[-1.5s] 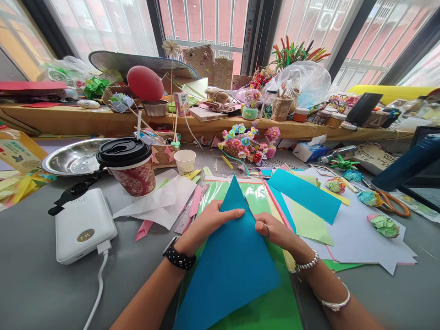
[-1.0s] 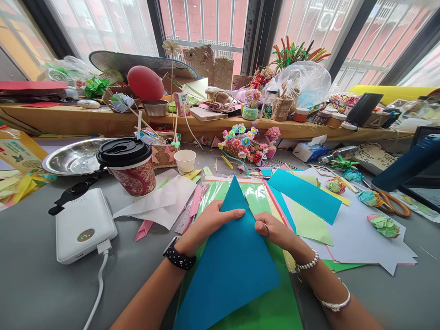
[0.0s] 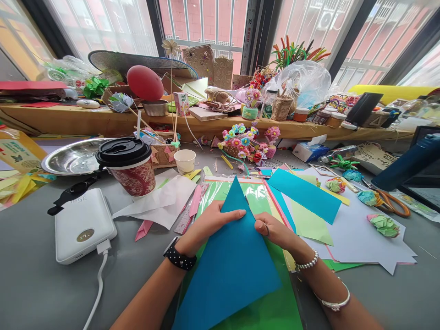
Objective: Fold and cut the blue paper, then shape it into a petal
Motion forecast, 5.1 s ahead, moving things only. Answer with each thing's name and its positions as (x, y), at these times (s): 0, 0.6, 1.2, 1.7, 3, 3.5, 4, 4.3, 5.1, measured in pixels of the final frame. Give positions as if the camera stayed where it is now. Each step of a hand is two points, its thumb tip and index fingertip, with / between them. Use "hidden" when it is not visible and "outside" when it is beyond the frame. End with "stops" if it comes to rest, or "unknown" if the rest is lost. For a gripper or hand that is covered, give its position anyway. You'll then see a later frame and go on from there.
folded blue paper triangle: (232, 263) (232, 264) (234, 265) (235, 268) (232, 238) (243, 197) (233, 185) (229, 186) (204, 185)
small metal scissors: (254, 217) (255, 217) (255, 217) (256, 216) (270, 200) (287, 192) (288, 198) (286, 199) (251, 215)
left hand: (247, 211)/(230, 216) (248, 211)/(231, 217) (249, 212)/(228, 218) (250, 215)/(228, 219) (239, 207)/(236, 199) (217, 179)/(237, 187) (248, 204)/(249, 204) (247, 205)/(242, 197) (234, 203)/(233, 196)
right hand: (255, 222)/(260, 234) (256, 223)/(261, 236) (256, 223)/(260, 236) (260, 220)/(263, 232) (254, 209)/(258, 214) (267, 194)/(268, 195) (265, 196)/(266, 196) (261, 198)/(261, 203) (252, 221)/(239, 242)

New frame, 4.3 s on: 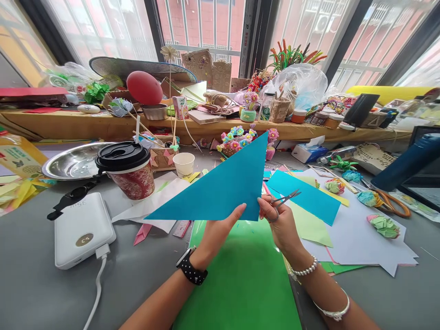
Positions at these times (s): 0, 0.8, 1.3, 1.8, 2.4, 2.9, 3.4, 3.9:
folded blue paper triangle: (227, 189) (202, 188) (204, 191) (204, 192) stops
small metal scissors: (283, 201) (249, 217) stops
left hand: (245, 208)/(241, 200) (232, 206)/(232, 198) (231, 207)/(232, 203) (231, 212)/(232, 198) (223, 210)/(234, 198) stops
right hand: (258, 201)/(259, 205) (250, 223)/(238, 245) (249, 224)/(239, 247) (249, 223)/(242, 247) (252, 223)/(243, 246) (253, 221)/(244, 246) (252, 223)/(243, 246) (249, 223)/(244, 247)

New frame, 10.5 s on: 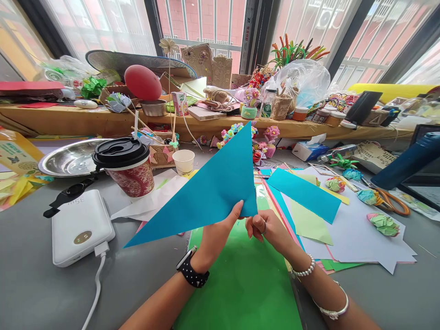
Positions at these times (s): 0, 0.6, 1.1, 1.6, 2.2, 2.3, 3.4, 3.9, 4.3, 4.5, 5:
folded blue paper triangle: (212, 194) (213, 194) (214, 194) (215, 195) (214, 193) (215, 192) (217, 192) (218, 192) (223, 192) stops
small metal scissors: (259, 217) (260, 217) (261, 215) (260, 212) (259, 209) (260, 209) (260, 209) (262, 207) (267, 205) stops
left hand: (236, 214)/(239, 200) (230, 213)/(240, 200) (227, 212)/(239, 200) (233, 215)/(239, 200) (232, 214)/(239, 202) (232, 214)/(238, 203) (243, 213)/(241, 203) (244, 207)/(240, 205) (246, 208)/(248, 215) (246, 209)/(247, 218) (247, 209)/(247, 220)
right hand: (255, 215)/(251, 239) (257, 216)/(252, 239) (258, 215)/(252, 238) (259, 213)/(252, 237) (259, 215)/(251, 239) (260, 214)/(252, 238) (258, 213)/(254, 235) (261, 213)/(253, 236) (266, 209)/(257, 231) stops

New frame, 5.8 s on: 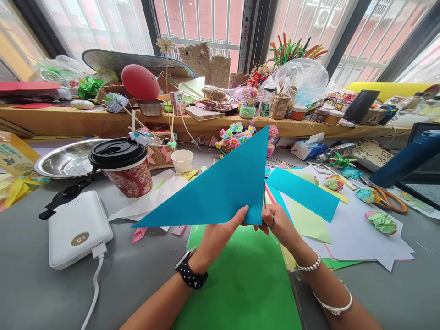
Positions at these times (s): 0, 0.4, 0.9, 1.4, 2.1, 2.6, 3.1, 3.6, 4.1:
left hand: (246, 210)/(246, 214) (246, 208)/(251, 222) (248, 211)/(250, 218) (240, 220)/(246, 210) (243, 221)/(250, 209) (247, 216)/(249, 218) (252, 213)/(253, 218) (252, 213)/(254, 218) (250, 217)/(254, 214)
right hand: (263, 211)/(259, 232) (261, 209)/(260, 231) (262, 210)/(259, 231) (262, 208)/(261, 230) (260, 208)/(261, 230) (266, 208)/(265, 229) (267, 206)/(269, 227) stops

